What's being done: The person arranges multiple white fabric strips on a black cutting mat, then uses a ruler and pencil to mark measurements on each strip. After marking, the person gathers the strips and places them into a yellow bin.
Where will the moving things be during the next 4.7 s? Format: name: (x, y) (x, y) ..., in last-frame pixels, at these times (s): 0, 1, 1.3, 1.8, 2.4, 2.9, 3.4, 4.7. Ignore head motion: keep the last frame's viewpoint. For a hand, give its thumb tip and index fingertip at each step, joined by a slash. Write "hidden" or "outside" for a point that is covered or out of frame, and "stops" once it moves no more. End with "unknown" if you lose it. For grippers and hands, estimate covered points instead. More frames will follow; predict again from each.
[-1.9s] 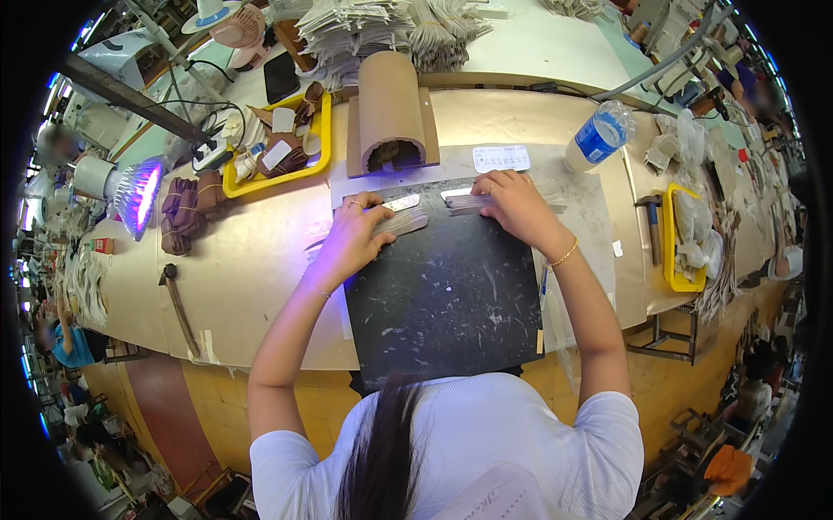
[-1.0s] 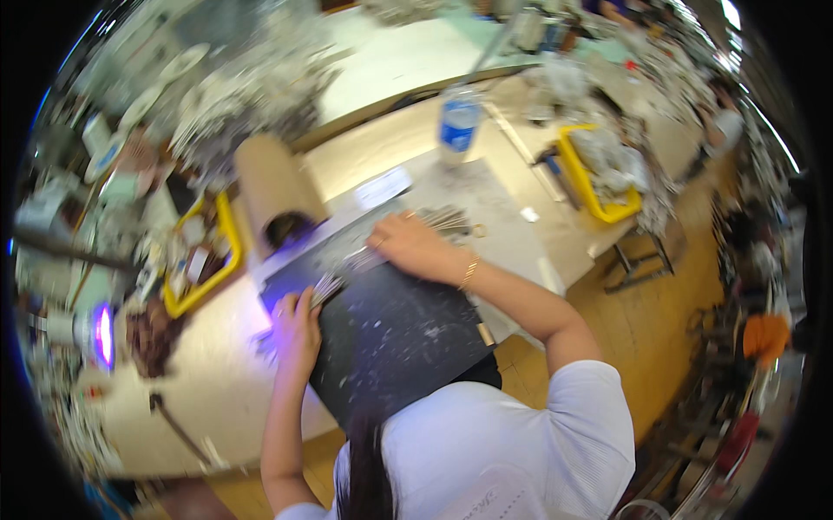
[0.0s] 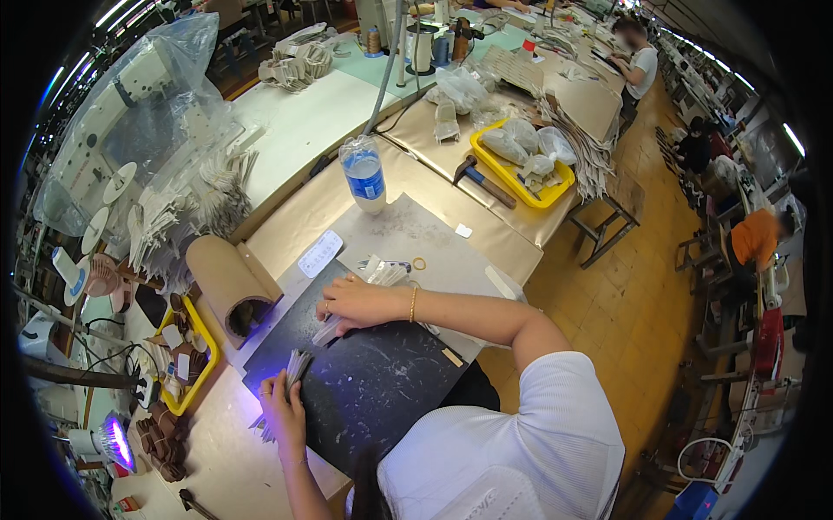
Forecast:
stack of pale fabric strips: (282, 393) (255, 393) (262, 390) (271, 383) (299, 376) (302, 394) (308, 382) (329, 426)
stack of pale fabric strips: (354, 302) (261, 377) (271, 380) (284, 375) hidden hidden hidden hidden
yellow rubber band: (419, 263) (419, 263) (419, 263) (419, 263) (419, 263) (419, 263) (421, 261) (360, 397)
left hand: (296, 385)/(283, 372) (253, 379)/(248, 367) (254, 394)/(256, 365) (293, 384)/(259, 359) (319, 385)/(289, 359) (323, 385)/(293, 363) (326, 385)/(300, 372) (307, 447)/(331, 397)
right hand: (342, 339)/(327, 322) (283, 401)/(269, 369) (273, 409)/(260, 377) (281, 388)/(272, 352) (311, 357)/(301, 322) (320, 380)/(300, 342) (425, 256)/(427, 251) (373, 378)/(359, 352)

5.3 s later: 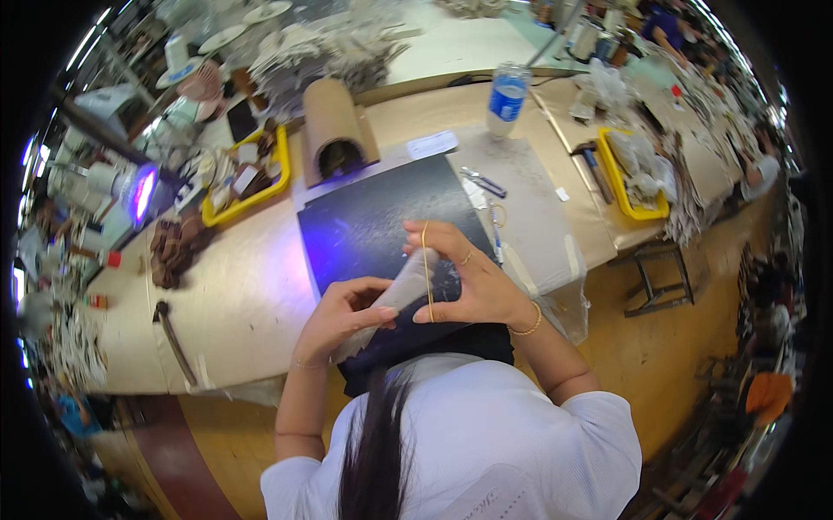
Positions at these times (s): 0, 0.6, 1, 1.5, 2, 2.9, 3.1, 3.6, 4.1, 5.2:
stack of pale fabric strips: (388, 303) (402, 287) (397, 177) (353, 16) hidden hidden hidden hidden hidden hidden
black cutting mat: (394, 253) (394, 253) (394, 253) (394, 253) (394, 253) (400, 261) (396, 256) (394, 258) (382, 278) (717, 409)
yellow rubber band: (427, 270) (396, 286) hidden hidden hidden hidden hidden hidden hidden hidden
left hand: (394, 310)/(398, 286) (403, 311)/(398, 272) (363, 224)/(329, 191) (389, 238)/(370, 218) (335, 253)/(317, 233) (325, 319)/(325, 326) (329, 311)/(322, 312) (309, 272)/(299, 268) (301, 279)/(298, 275) (693, 253)/(685, 240)
right hand: (419, 321)/(410, 238) (419, 298)/(409, 243) (430, 168)/(419, 143) (356, 36)/(369, 24) (472, 202)/(476, 186) (473, 261)/(480, 249) (463, 267)/(478, 248) (457, 283)/(468, 268) (450, 327)/(459, 313) (707, 429)/(711, 427)

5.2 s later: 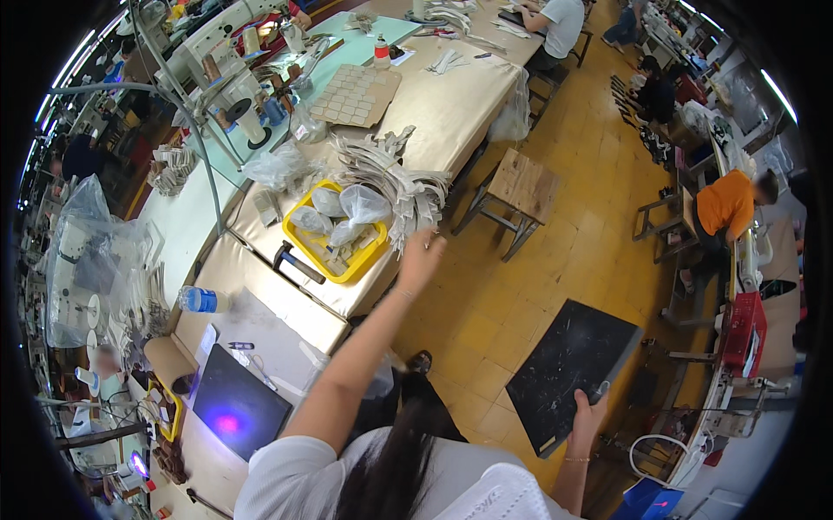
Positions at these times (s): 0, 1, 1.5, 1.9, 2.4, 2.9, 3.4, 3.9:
black cutting mat: (571, 373) (550, 299) (572, 190) (554, 118) (479, 125) (428, 160) (392, 178) (388, 170)
large bundle of long pale straps: (397, 185) (381, 190) (382, 185) (372, 175) (339, 180) (344, 320) (384, 429) (509, 445)
left hand: (439, 242)/(428, 231) (378, 180)/(367, 189) (374, 185)/(371, 191) (356, 182)/(353, 190) (246, 193)/(244, 215) (291, 374)/(294, 361) (360, 462)/(356, 452) (492, 471)/(480, 466)
right hand: (577, 391)/(594, 376) (563, 342)/(576, 330) (606, 223)/(607, 210) (590, 143)/(588, 140) (515, 134)/(510, 131) (461, 183)/(451, 181) (427, 198)/(421, 207) (416, 185)/(423, 206)

